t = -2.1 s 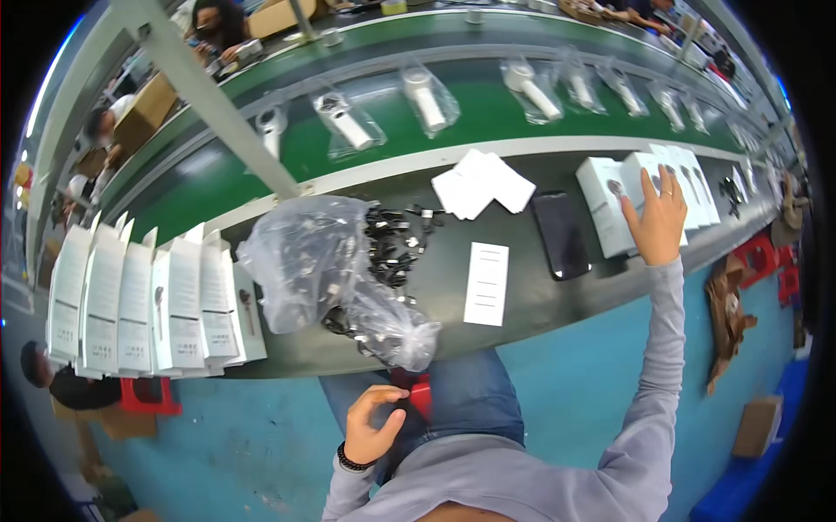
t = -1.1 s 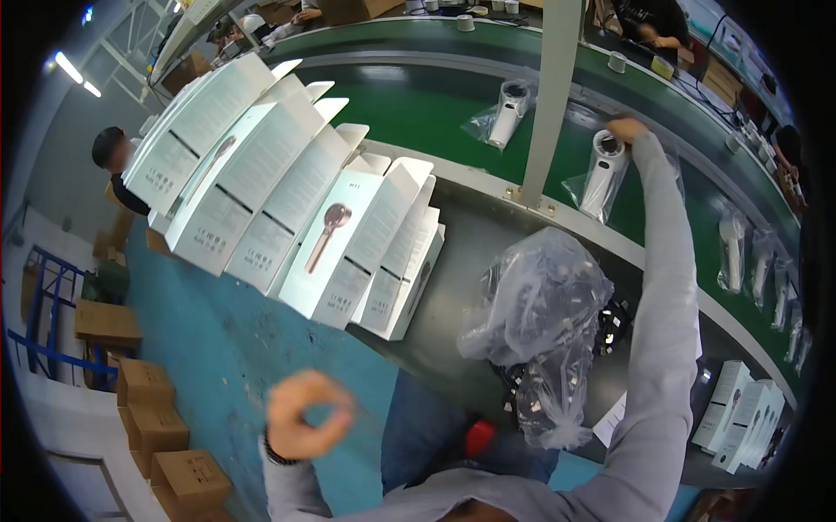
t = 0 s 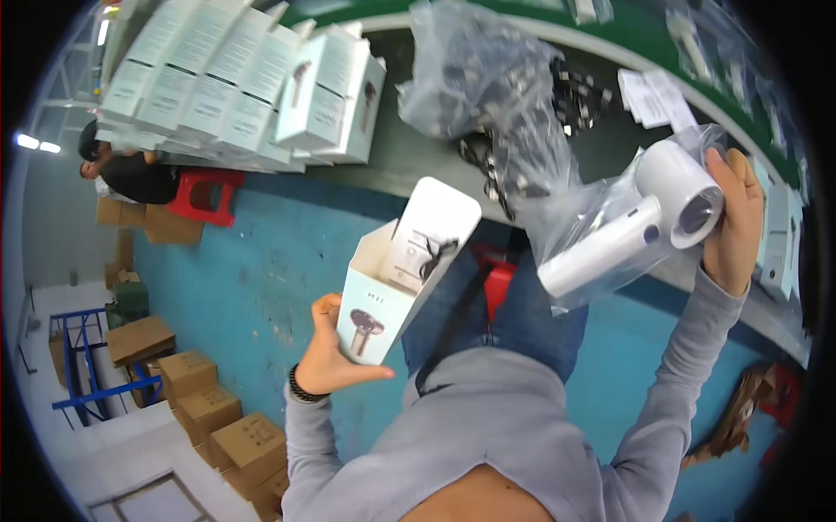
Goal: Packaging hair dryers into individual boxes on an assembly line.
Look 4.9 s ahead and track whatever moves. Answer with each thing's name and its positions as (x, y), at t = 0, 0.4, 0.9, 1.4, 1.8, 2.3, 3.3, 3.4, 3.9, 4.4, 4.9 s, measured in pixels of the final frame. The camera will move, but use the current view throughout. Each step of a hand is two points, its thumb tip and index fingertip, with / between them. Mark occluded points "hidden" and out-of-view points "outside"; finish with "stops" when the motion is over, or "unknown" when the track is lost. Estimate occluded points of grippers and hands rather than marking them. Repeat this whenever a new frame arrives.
pale mint hair dryer box: (388, 290) (412, 318) (442, 288) (432, 310) (451, 322) (451, 314) (486, 299) (487, 301) (489, 305) (489, 330) (487, 328)
white hair dryer in clear bag: (634, 224) (624, 276) (608, 247) (579, 237) (573, 248) (520, 266) hidden hidden hidden hidden hidden
left hand: (394, 380)/(344, 294) (421, 372)/(393, 299) (440, 329)/(426, 276) (446, 339)/(432, 289) (454, 358)/(445, 300) (446, 351)/(440, 299) (470, 345)/(469, 287) (471, 346)/(472, 288) (468, 366)/(449, 284) (486, 340)/(486, 310) (485, 324)/(466, 302)
right hand: (710, 151)/(733, 196) (717, 241)/(720, 273) (701, 226)/(713, 266) (681, 230)/(691, 290) (670, 254)/(670, 294) (555, 277)/(572, 301) (519, 300)/(515, 290) (518, 305)/(512, 293) (535, 316)/(544, 274) (499, 336)/(493, 305) (506, 315)/(507, 280)

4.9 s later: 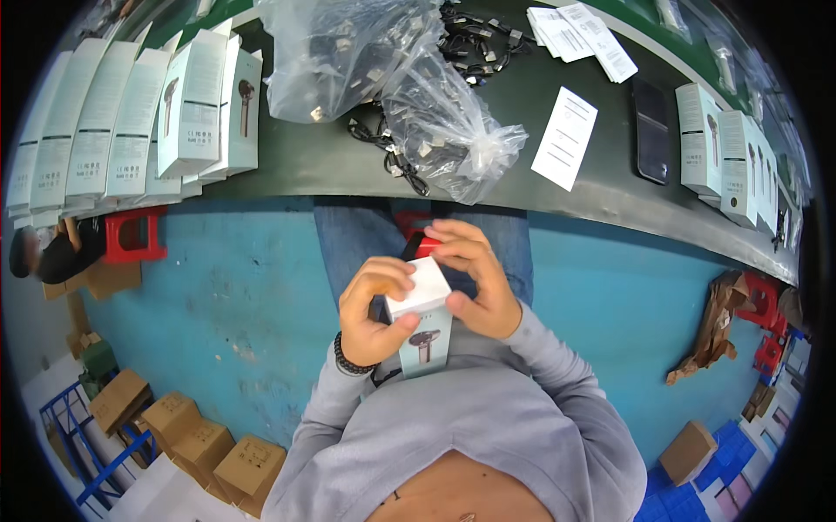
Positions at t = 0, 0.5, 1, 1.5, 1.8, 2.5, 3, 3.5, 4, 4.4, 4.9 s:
pale mint hair dryer box: (422, 320) (420, 323) (424, 318) (424, 322) (426, 316) (734, 178) (728, 136) stops
pale mint hair dryer box: (191, 104) (191, 104) (191, 104) (191, 104) (191, 104) (191, 104) (191, 104) (191, 104) (184, 105) (203, 109) (361, 223)
left hand: (421, 312)/(395, 292) (416, 309)/(414, 282) (414, 287)/(419, 272) (421, 297)/(417, 288) (426, 303)/(420, 290) (506, 257)/(461, 167) (446, 225)/(435, 190) (376, 214)/(359, 189) (203, 148)/(166, 123) (212, 231)/(160, 187) (332, 311)/(294, 170)
right hand: (442, 297)/(436, 258) (445, 318)/(424, 280) (441, 288)/(429, 266) (448, 296)/(435, 278) (444, 309)/(434, 288) (705, 220)/(725, 192) (711, 197)/(743, 184) (711, 166)/(737, 163) (717, 166)/(730, 153) (656, 163)/(635, 50) (386, 174)/(362, 38)

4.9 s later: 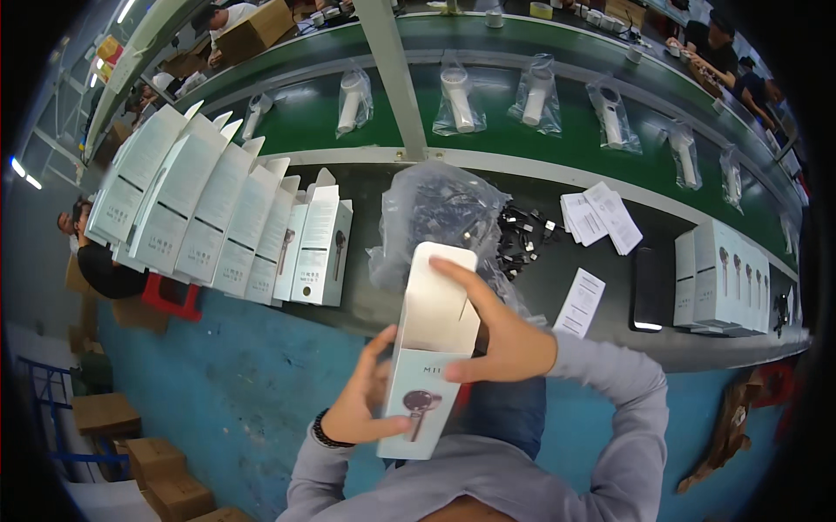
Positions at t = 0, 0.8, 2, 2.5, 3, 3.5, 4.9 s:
pale mint hair dryer box: (426, 378) (353, 355) (420, 417) (431, 430) (434, 407) (448, 404) (456, 436)
white hair dryer in clear bag: (457, 100) (464, 115) (533, 404) (473, 389) hidden hidden hidden
left hand: (398, 427)/(375, 327) (350, 388)/(342, 336) (403, 453)/(404, 397) (408, 459)/(425, 403) (422, 441)/(429, 388) (443, 442)/(442, 390) (453, 433)/(441, 404)
right hand: (446, 354)/(439, 254) (443, 72)/(447, 71) (596, 377)/(613, 380) (497, 354)/(527, 360) (473, 389)/(475, 389) (470, 388)/(464, 376) (464, 429)/(463, 411)

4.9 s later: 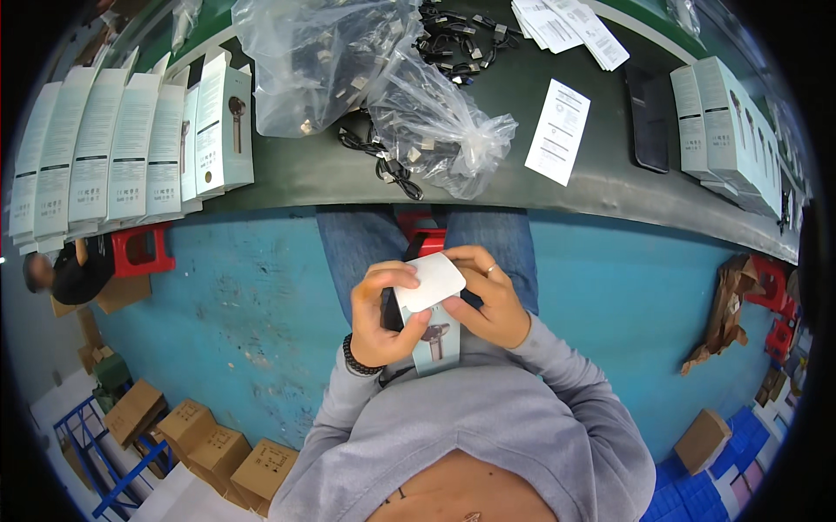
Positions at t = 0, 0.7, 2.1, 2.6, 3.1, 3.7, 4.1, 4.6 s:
pale mint hair dryer box: (432, 317) (434, 324) hidden (784, 168) hidden hidden hidden hidden
pale mint hair dryer box: (225, 128) (225, 128) (225, 128) (225, 128) (225, 128) (225, 128) (227, 111) (234, 209)
left hand: (427, 313)/(401, 275) (425, 292)/(421, 281) (479, 296)/(450, 210) (362, 255)/(350, 234) (256, 244)/(244, 234) (201, 213)/(180, 204) (241, 145)/(199, 116) (244, 283)/(178, 237)
right hand: (442, 307)/(437, 281) (451, 292)/(439, 268) (765, 242)/(795, 232) (781, 196)/(793, 183) outside outside outside unknown

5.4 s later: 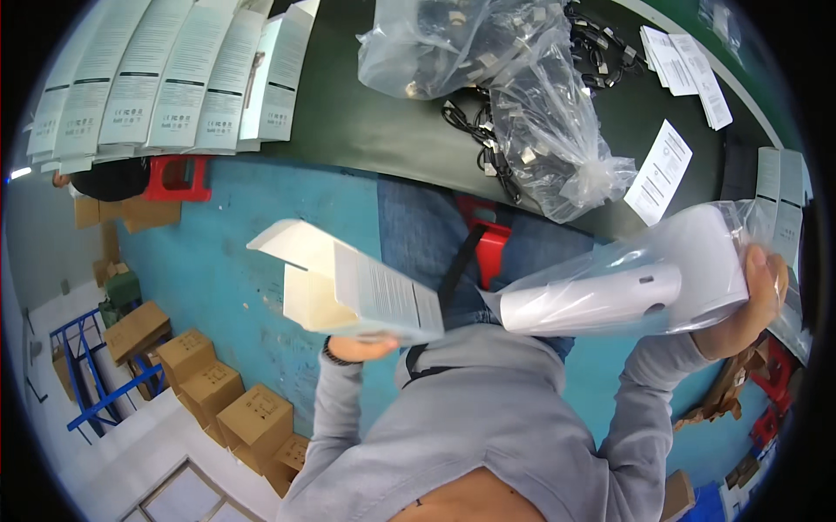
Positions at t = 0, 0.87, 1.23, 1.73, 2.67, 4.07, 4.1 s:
pale mint hair dryer box: (359, 294) (390, 300) (448, 317) (408, 304) (375, 283) (455, 328) (457, 328)
white hair dryer in clear bag: (634, 283) (650, 267) (654, 266) (667, 263) (663, 256) (630, 279) (624, 282)
left hand: (394, 350)/(391, 301) (430, 321)/(398, 258) (427, 301)/(416, 273) (469, 284)/(432, 240) (436, 266)/(381, 235) (450, 352)/(426, 294) (452, 355)/(430, 298)

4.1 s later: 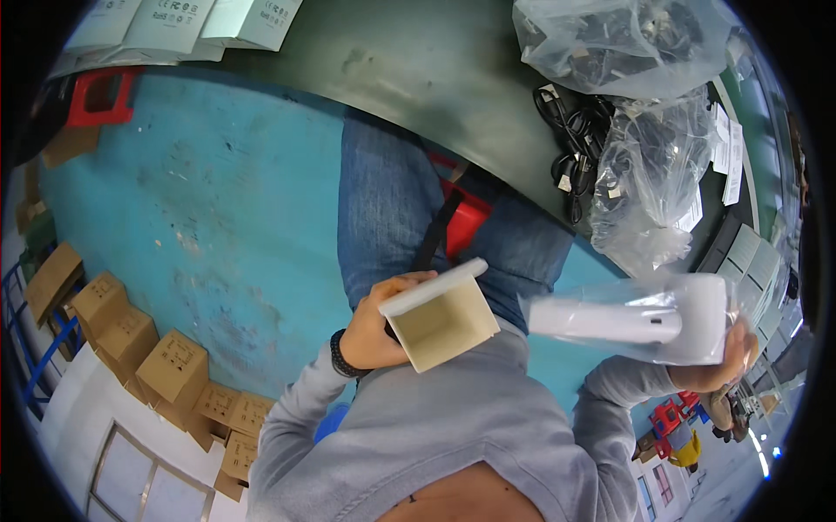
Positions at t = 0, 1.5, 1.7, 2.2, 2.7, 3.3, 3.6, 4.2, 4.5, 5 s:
pale mint hair dryer box: (441, 320) (470, 288) (471, 290) (476, 298) (495, 336) (513, 346) (515, 346) (511, 320) (621, 328) (772, 335)
left hand: (431, 346)/(411, 281) (451, 347)/(455, 263) (453, 345)/(452, 260) (450, 339)/(463, 278) (485, 343)/(497, 314) (514, 331)/(518, 314) (519, 323)/(526, 313) (509, 325)/(506, 315) (640, 357)/(654, 329) (596, 290)/(619, 255)
right hand: (726, 323)/(733, 319) (501, 290)/(495, 270) (515, 328)/(508, 290) (555, 340)/(556, 304) (512, 340)/(508, 328) (533, 324)/(538, 308) (540, 321)/(542, 310) (489, 352)/(530, 292) (530, 371)/(628, 339) (758, 346)/(770, 344)

